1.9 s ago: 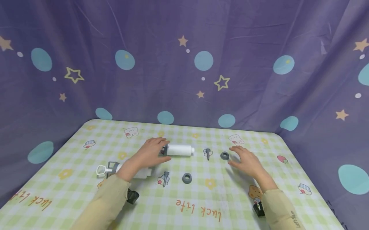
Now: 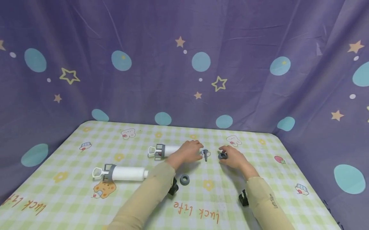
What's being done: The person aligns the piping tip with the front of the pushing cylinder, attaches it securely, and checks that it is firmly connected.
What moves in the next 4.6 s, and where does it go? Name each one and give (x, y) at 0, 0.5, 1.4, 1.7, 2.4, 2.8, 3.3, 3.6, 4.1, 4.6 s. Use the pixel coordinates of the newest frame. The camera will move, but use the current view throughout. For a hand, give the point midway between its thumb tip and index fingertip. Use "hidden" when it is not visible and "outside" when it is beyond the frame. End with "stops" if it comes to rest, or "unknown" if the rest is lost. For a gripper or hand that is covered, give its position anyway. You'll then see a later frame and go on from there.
thin grey piping tip: (206, 155) (206, 156) (207, 157) (208, 159) (209, 161) (207, 161) (208, 158) (207, 157) (206, 153) (202, 148)

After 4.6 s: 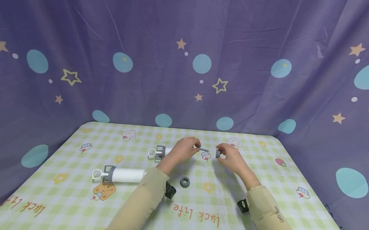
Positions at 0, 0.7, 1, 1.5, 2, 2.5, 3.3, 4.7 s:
grey screw collar ring: (218, 153) (213, 151) (212, 150) (210, 149) (208, 148) stops
right hand: (213, 153) (208, 151) (207, 150) (205, 148) (204, 148) stops

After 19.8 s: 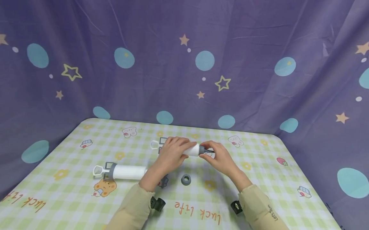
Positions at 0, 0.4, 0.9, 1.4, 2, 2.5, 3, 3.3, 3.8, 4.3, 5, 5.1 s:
left hand: (188, 149) (188, 149) (188, 150) (188, 149) (188, 146) (188, 147) (187, 148) (187, 150) (187, 150) (184, 148) (178, 151) (177, 152)

